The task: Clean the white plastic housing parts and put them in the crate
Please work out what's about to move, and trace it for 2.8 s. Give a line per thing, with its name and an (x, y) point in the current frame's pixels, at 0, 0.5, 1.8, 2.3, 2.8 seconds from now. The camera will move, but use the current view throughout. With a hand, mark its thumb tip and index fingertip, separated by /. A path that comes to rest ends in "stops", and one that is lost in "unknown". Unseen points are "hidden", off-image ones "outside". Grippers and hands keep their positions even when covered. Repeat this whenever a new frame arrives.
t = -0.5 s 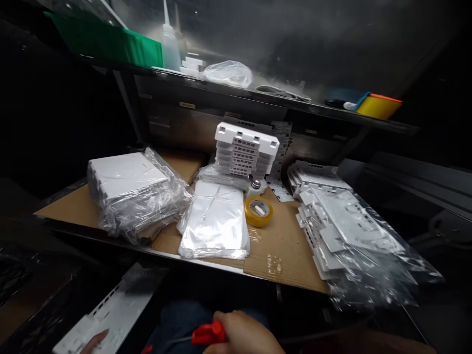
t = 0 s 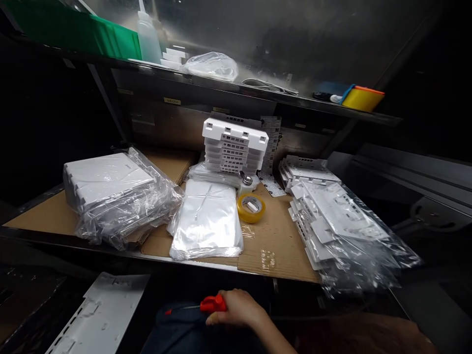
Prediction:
white plastic housing part: hidden (199, 311) (287, 270) (280, 270) (223, 286)
red air blow gun: (211, 305) hidden (225, 289) (225, 289) hidden
right hand: (206, 329)/(216, 309) (245, 305)/(227, 306) (322, 283)/(306, 273) (315, 280)/(301, 271) (274, 266)/(250, 258)

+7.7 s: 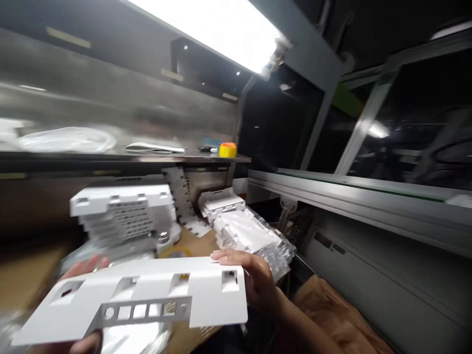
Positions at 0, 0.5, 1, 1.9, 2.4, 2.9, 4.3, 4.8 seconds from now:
white plastic housing part: (140, 295) outside (106, 345) (131, 317) (123, 334) (116, 342) outside (82, 345)
small white wipe: hidden hidden hidden hidden hidden hidden (169, 255) (164, 236)
right hand: (235, 272)/(224, 262) (178, 310)/(173, 292) (188, 301)/(188, 285) (205, 283)/(198, 273) (204, 302)/(197, 288) (196, 298)/(190, 288) (168, 256)/(171, 253) (164, 236)/(163, 237)

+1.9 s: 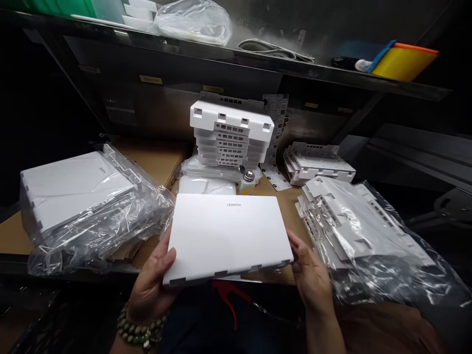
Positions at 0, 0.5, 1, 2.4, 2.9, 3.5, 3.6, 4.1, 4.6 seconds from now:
white plastic housing part: (229, 236) (222, 245) (218, 248) (178, 240) (196, 232) (198, 230) (199, 232) (199, 233) (200, 237)
small white wipe: hidden hidden hidden (252, 194) (251, 174) (206, 241) (219, 229) (221, 247) (206, 259)
left hand: (172, 241)/(180, 218) (148, 240)/(170, 222) (194, 252)/(192, 247) (170, 258)/(166, 251) (189, 252)/(190, 237) (192, 255)/(198, 239) (193, 257)/(199, 241) (194, 259)/(200, 244) (193, 263)/(200, 250)
right hand: (296, 248)/(287, 230) (295, 267)/(286, 247) (281, 253)/(276, 239) (252, 195)/(253, 193) (251, 174)/(249, 175) (205, 239)/(201, 235) (211, 232)/(207, 229) (206, 245)/(201, 243) (210, 247)/(205, 242)

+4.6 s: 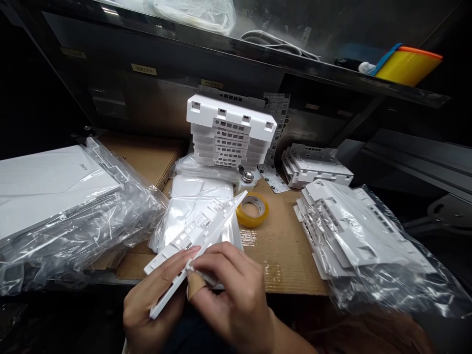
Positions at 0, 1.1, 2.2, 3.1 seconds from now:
white plastic housing part: (195, 246) (195, 254) (192, 248) (206, 239)
small white wipe: (203, 273) (241, 226) (203, 273) (232, 266)
left hand: (187, 275)/(196, 261) (183, 283)/(189, 272) (186, 277)/(197, 261) (161, 223)/(198, 218)
right hand: (207, 258)/(202, 253) (240, 226)/(233, 225) (198, 273)/(188, 270) (239, 271)/(234, 264)

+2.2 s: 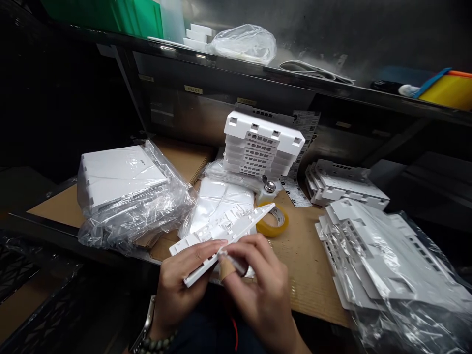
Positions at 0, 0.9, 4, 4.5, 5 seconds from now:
white plastic housing part: (221, 239) (233, 233) hidden (221, 271) (224, 279)
small white wipe: (232, 260) (255, 261) (271, 233) (247, 225) (224, 224)
left hand: (214, 263)/(226, 250) (198, 214)/(227, 215) unknown
right hand: (228, 259)/(221, 253) (261, 267)/(257, 260) (278, 238)/(275, 231) (252, 231)/(248, 225) (233, 229)/(226, 223)

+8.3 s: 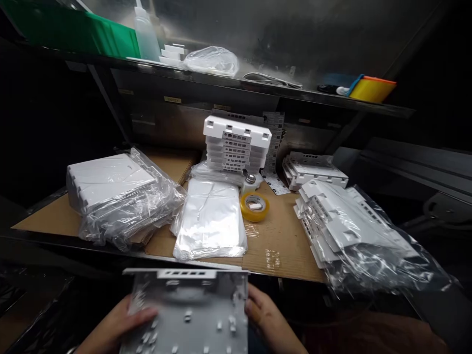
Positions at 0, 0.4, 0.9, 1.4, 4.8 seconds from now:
white plastic housing part: (188, 313) (272, 261) (289, 260) (230, 296) (341, 208)
red air blow gun: (225, 299) (234, 285) (234, 285) hidden hidden
right hand: (248, 309)/(225, 289) (328, 272)/(310, 266) (334, 271)/(320, 263) (280, 266)/(264, 264) unknown

